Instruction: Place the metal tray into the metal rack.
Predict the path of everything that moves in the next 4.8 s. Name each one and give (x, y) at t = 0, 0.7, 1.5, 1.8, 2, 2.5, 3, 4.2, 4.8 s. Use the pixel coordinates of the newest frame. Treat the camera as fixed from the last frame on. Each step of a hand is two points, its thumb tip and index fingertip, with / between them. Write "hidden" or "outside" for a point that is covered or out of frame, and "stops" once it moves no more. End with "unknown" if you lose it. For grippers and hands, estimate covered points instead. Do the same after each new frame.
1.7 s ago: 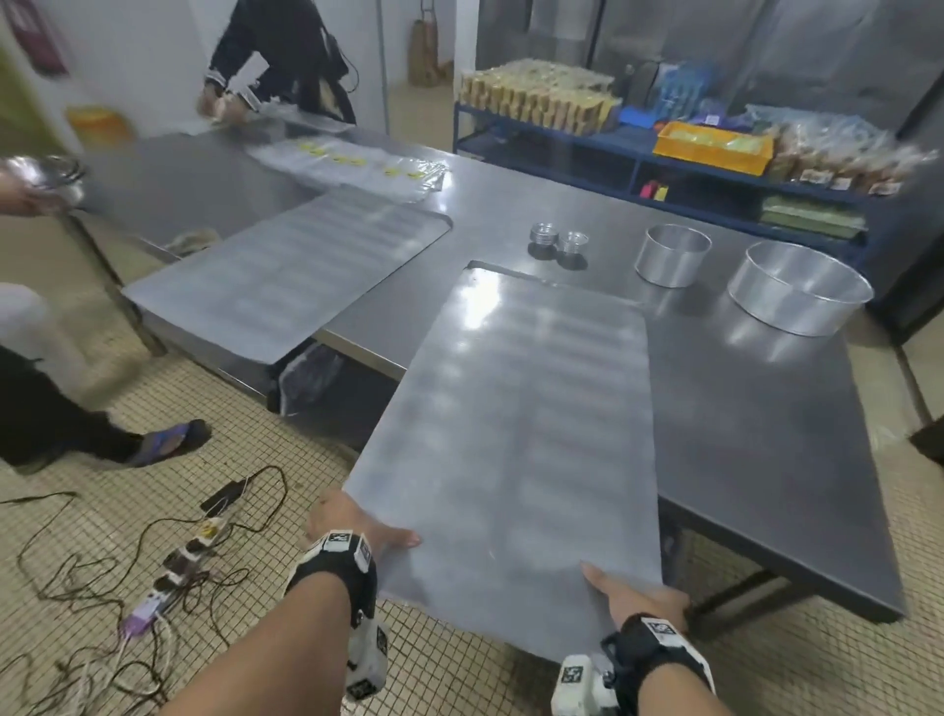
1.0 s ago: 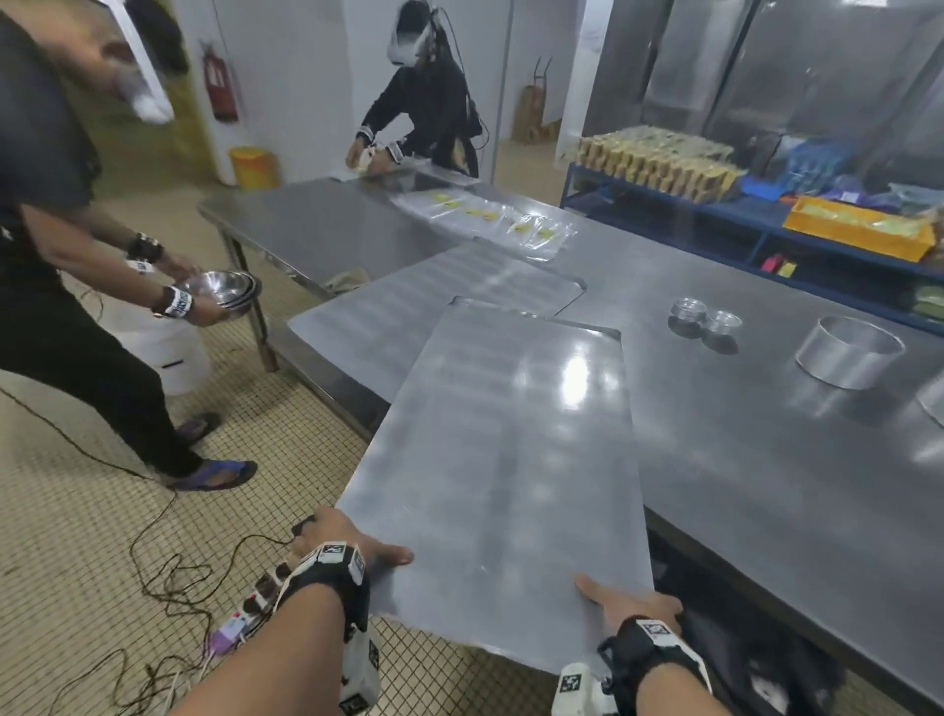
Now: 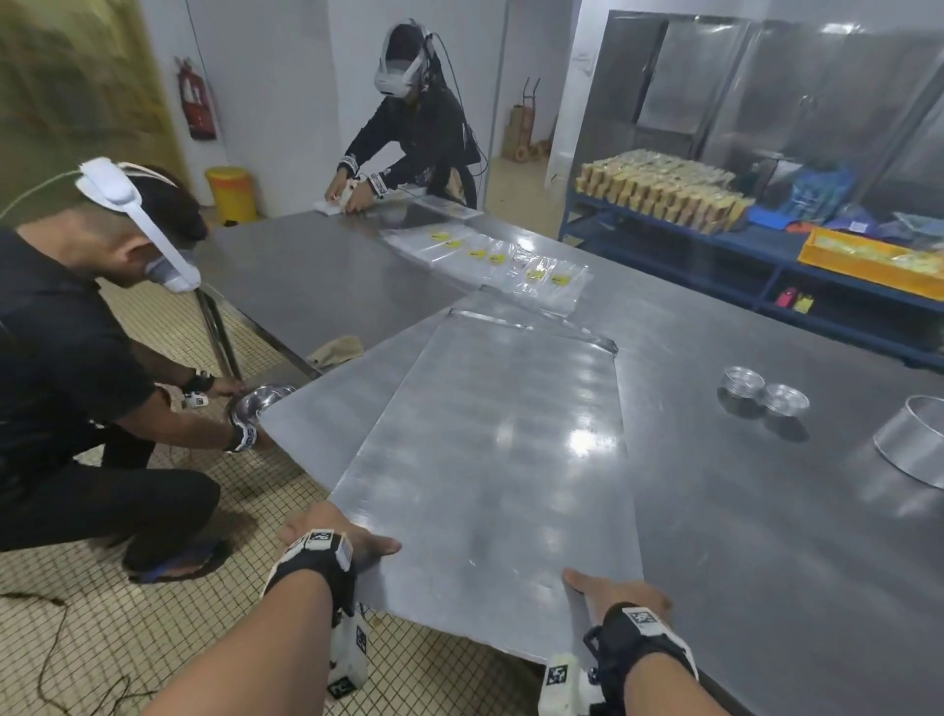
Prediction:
large flat metal tray: (504, 461) (434, 405) (429, 388) (441, 402) (459, 415) (500, 448) (496, 476) (473, 512) (592, 628)
left hand: (410, 549)/(341, 531) (332, 440)/(285, 416) (327, 422)/(291, 393) (338, 440)/(300, 409) (352, 459)/(313, 425) (385, 515)/(339, 478) (377, 487)/(347, 480) (405, 441)/(382, 439) (523, 490)/(497, 477)
right hand: (561, 567)/(637, 613) (445, 508)/(508, 566) (424, 480)/(477, 539) (444, 505)/(500, 560) (465, 528)/(527, 589) (509, 585)/(585, 651) (522, 612)/(566, 653) (566, 585)/(590, 655) outside

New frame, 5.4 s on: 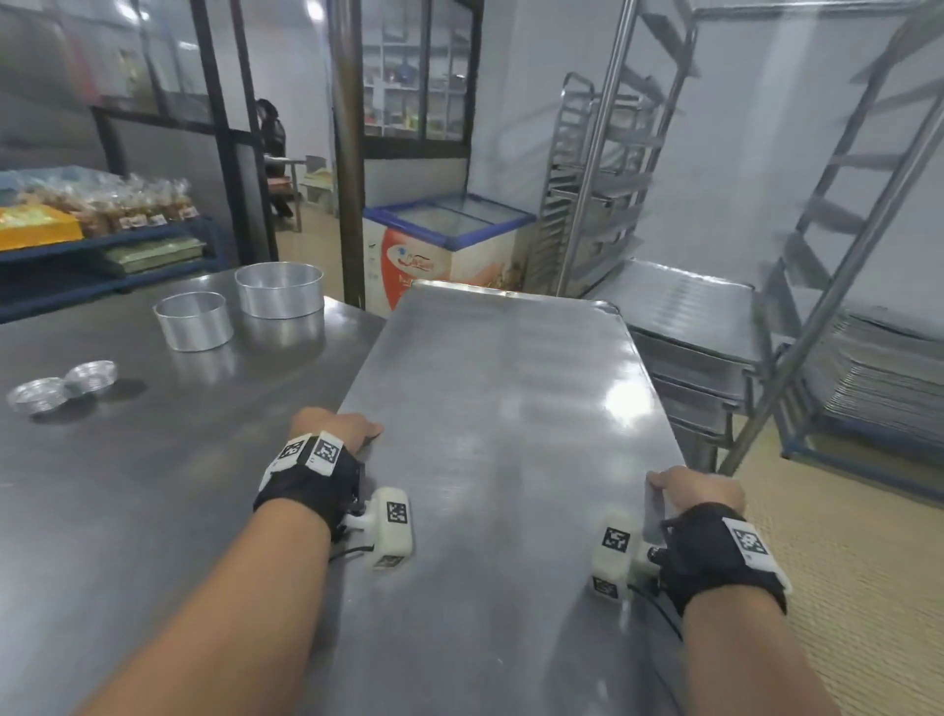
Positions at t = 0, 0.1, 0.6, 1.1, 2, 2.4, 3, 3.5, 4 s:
large flat metal tray: (509, 450) (543, 438) (647, 409) (645, 370) (665, 325) (672, 319) (675, 312) (674, 288) (674, 287)
left hand: (380, 427)/(351, 440) (416, 406)/(388, 412) (530, 370)/(508, 373) (556, 325)/(538, 325) (583, 297)/(575, 295) (599, 278)/(584, 286) (609, 283)/(592, 277) (654, 303)/(628, 305) (604, 346)/(633, 327)
right hand: (655, 480)/(674, 495) (685, 473)/(708, 487) (793, 451)/(815, 471) (770, 414)/(778, 420) (769, 357)/(782, 365) (777, 338)/(785, 346) (768, 324)/(783, 333) (704, 312)/(734, 329) (694, 377)/(683, 348)

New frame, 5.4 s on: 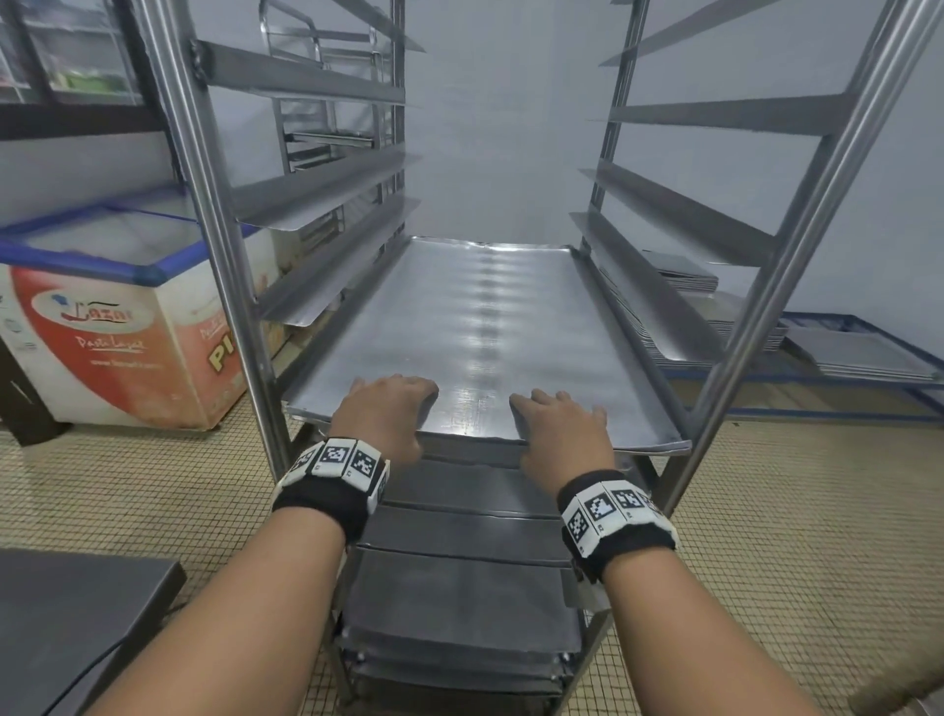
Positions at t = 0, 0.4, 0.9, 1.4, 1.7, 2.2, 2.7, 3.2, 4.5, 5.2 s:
large flat metal tray: (487, 325) (490, 309) (488, 308) (479, 306) (479, 306) (494, 279) (496, 258) (476, 236) (447, 191) (452, 176)
tall metal tray rack: (494, 281) (494, 281) (494, 281) (493, 269) (496, 265) (504, 257) (498, 245) (488, 228) (468, 196) (471, 183)
left hand: (404, 430)/(431, 403) (413, 406)/(438, 379) (431, 411)/(444, 358) (262, 282)/(201, 255) (249, 244)/(232, 257) (293, 234)/(279, 246) (323, 219)/(310, 227) (329, 195)/(315, 205) (357, 166)/(344, 168) (378, 156)/(369, 158)
right hand: (544, 450)/(519, 425) (542, 420)/(519, 399) (522, 425)/(514, 393) (698, 318)/(744, 315) (744, 297)/(767, 310) (737, 278)/(750, 294) (691, 255)/(706, 261) (639, 230)/(651, 236) (550, 184)/(559, 187) (540, 177)/(547, 178)

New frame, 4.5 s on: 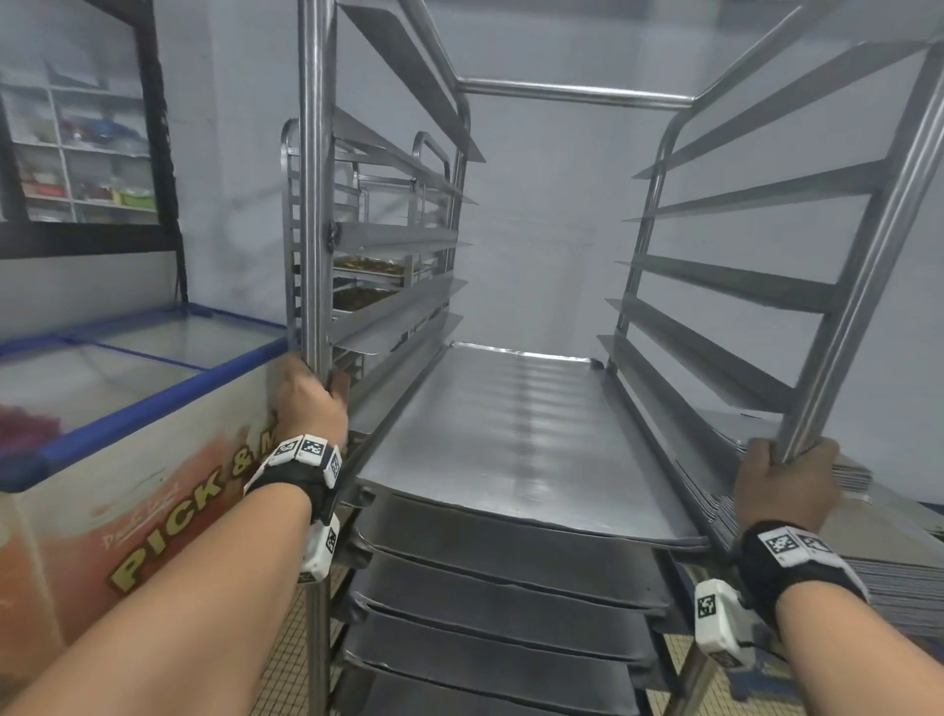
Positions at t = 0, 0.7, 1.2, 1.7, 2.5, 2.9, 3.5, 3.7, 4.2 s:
large flat metal tray: (524, 428) (520, 361) (525, 338) (538, 327) (536, 314) (532, 308) stops
tall metal tray rack: (538, 384) (531, 336) (532, 320) (539, 309) (538, 298) (536, 294) stops
left hand: (339, 370)/(312, 372) (396, 326)/(381, 328) (419, 311)/(408, 312) (438, 302)/(427, 303) (454, 293)/(445, 294) (458, 290)/(451, 291) stops
right hand: (775, 443)/(795, 449) (683, 376)/(696, 380) (655, 351)/(667, 356) (640, 334)/(648, 337) (626, 319)/(633, 320) (620, 314)/(627, 316) (615, 310)/(621, 312) stops

